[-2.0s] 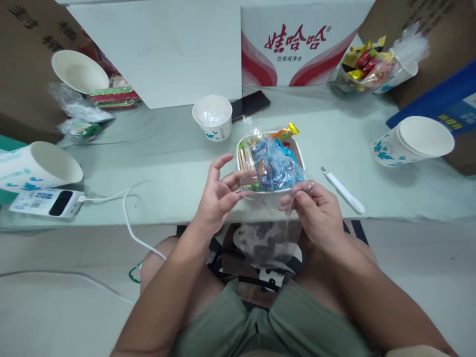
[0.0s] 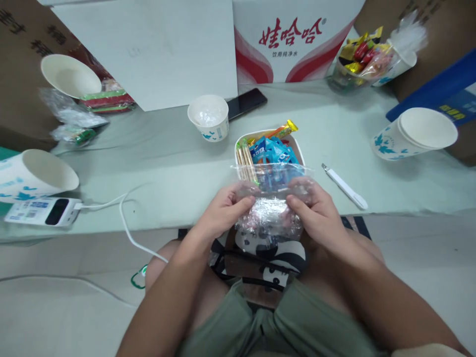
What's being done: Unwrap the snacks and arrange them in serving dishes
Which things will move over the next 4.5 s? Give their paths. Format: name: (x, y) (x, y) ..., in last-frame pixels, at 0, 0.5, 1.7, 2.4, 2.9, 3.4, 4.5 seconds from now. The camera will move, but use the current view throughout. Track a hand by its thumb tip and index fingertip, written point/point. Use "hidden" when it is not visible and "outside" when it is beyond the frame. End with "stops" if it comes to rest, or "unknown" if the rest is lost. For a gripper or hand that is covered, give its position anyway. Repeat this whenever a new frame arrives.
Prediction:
clear plastic wrap sheet: (270, 206) (268, 205) (274, 211) (242, 106) (207, 124) hidden hidden
clear plastic wrap sheet: (64, 108) (64, 108) (64, 108) (64, 108) (64, 108) (64, 108) (114, 133)
white snack packets: (73, 114) (73, 114) (73, 114) (73, 114) (73, 114) (73, 114) (118, 137)
small wrapped bundle of green candies: (74, 135) (74, 135) (74, 135) (74, 135) (74, 135) (74, 135) (129, 163)
left hand: (262, 201)/(257, 196) (252, 201)/(245, 195) (264, 214)/(276, 204) (207, 167)/(203, 188) (184, 169)/(183, 190) (125, 175)/(130, 199) (118, 185)/(108, 201)
right hand: (285, 195)/(286, 194) (280, 210)/(280, 197) (272, 221)/(272, 202) (241, 118)/(237, 119) (201, 131)/(207, 134) (197, 128)/(206, 117) (151, 167)/(128, 148)

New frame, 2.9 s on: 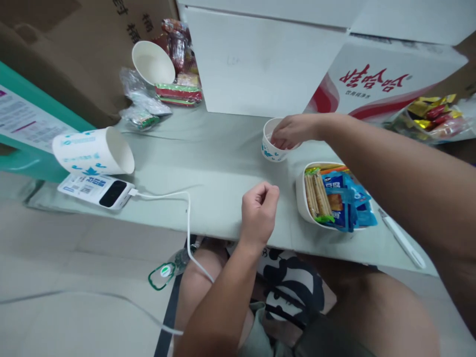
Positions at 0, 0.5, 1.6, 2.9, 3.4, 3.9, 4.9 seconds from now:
clear plastic wrap sheet: (278, 139) hidden hidden (288, 133) stops
clear plastic wrap sheet: (141, 95) (141, 95) (186, 124) (291, 210) (324, 227) (306, 212) (290, 201)
white snack packets: (149, 102) (149, 102) (189, 130) (292, 221) (317, 227) (302, 213) (287, 201)
white utility knife: (402, 239) (402, 239) (402, 239) (402, 239) (402, 239) (402, 239) outside
small wrapped bundle of green candies: (140, 120) (140, 120) (190, 157) (194, 155) stops
left hand: (277, 184)/(270, 205) (234, 179)/(228, 203) (201, 182)/(195, 198) (293, 193)/(283, 176) (322, 254)/(309, 207) (294, 216)/(296, 200) (285, 206)/(287, 202)
right hand: (269, 143)/(273, 147) (264, 139)/(280, 132) (208, 165)/(191, 141) (308, 255)/(301, 241) (327, 249)/(324, 235) (307, 256)/(308, 227) outside

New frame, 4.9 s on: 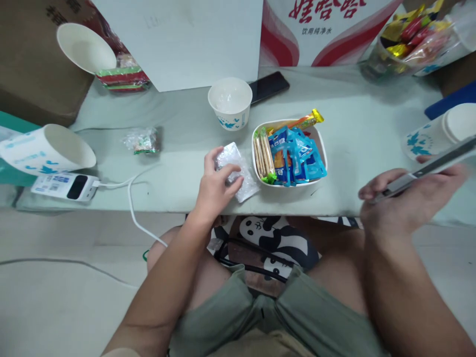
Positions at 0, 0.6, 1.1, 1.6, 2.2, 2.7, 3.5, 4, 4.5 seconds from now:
clear plastic wrap sheet: (237, 171) (233, 177) (214, 161) (225, 171) (222, 177) (210, 198) (184, 187) (192, 207) (230, 208)
white snack packets: (237, 172) (234, 179) (214, 162) (225, 173) (227, 179) (221, 180) (216, 176) (231, 189) (382, 127)
white utility knife: (424, 171) (251, 176) (245, 193) (378, 141) (366, 162) stops
left hand: (238, 177)/(239, 172) (237, 188)/(236, 182) (217, 166)/(208, 163) (212, 163)/(197, 145) (200, 156)/(193, 151) (168, 163)/(161, 168) (147, 152)/(147, 176) (137, 153)/(136, 174) (153, 152)/(158, 167)
right hand: (437, 169)/(415, 169) (254, 195)/(258, 197) (252, 211)/(251, 213) (360, 162)/(364, 156) (252, 218)/(241, 208) (236, 234)/(235, 237) (228, 192)/(222, 179) (240, 207)/(238, 199) (377, 144)/(371, 137)

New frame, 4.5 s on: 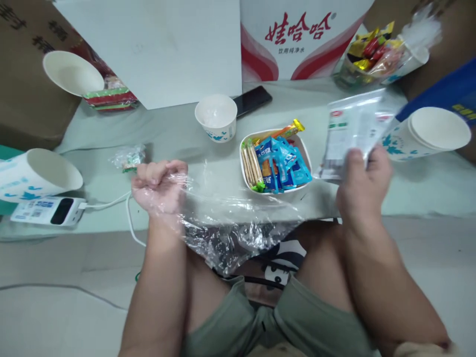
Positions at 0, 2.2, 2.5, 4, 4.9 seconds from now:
clear plastic wrap sheet: (223, 220) hidden (235, 244) (262, 211) (268, 209)
white snack packets: (355, 134) (306, 153) stops
right hand: (352, 150)/(347, 143) (250, 278)/(226, 221) (289, 215)/(295, 213) (304, 184)/(321, 188) (331, 180)/(339, 185)

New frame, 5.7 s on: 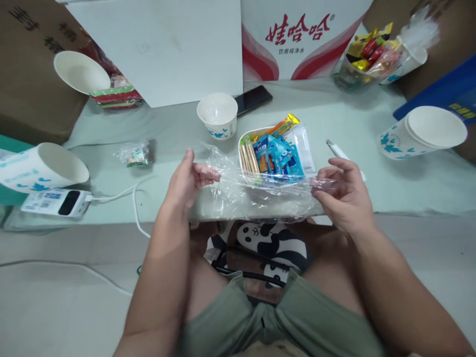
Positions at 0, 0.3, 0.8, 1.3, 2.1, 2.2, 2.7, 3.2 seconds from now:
clear plastic wrap sheet: (257, 190) (241, 198) (232, 220) (275, 213) (270, 234) (267, 224) (268, 204) (265, 201)
left hand: (197, 146)/(210, 172) (216, 162)/(211, 171) (226, 210)/(226, 192) (192, 156)/(193, 154) (251, 192)/(259, 198) (255, 192)/(259, 194) (265, 202)/(263, 199) (253, 194)/(247, 197)
right hand: (310, 192)/(326, 165) (300, 228)/(289, 224) (280, 217)/(277, 202) (270, 209)/(277, 214) (308, 197)/(284, 205) (309, 196)/(285, 201) (279, 201)/(280, 202) (284, 201)/(286, 196)

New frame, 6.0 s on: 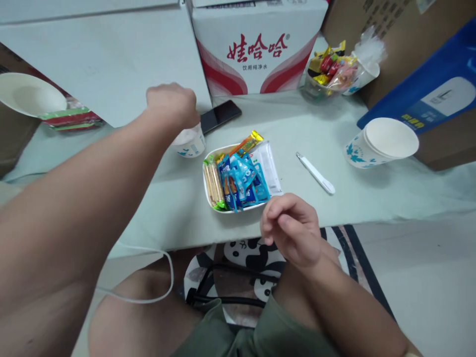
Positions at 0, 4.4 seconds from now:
paper cup stuffed with plastic: (363, 71) outside
right hand: (275, 215)/(270, 221) (309, 75)/(315, 62)

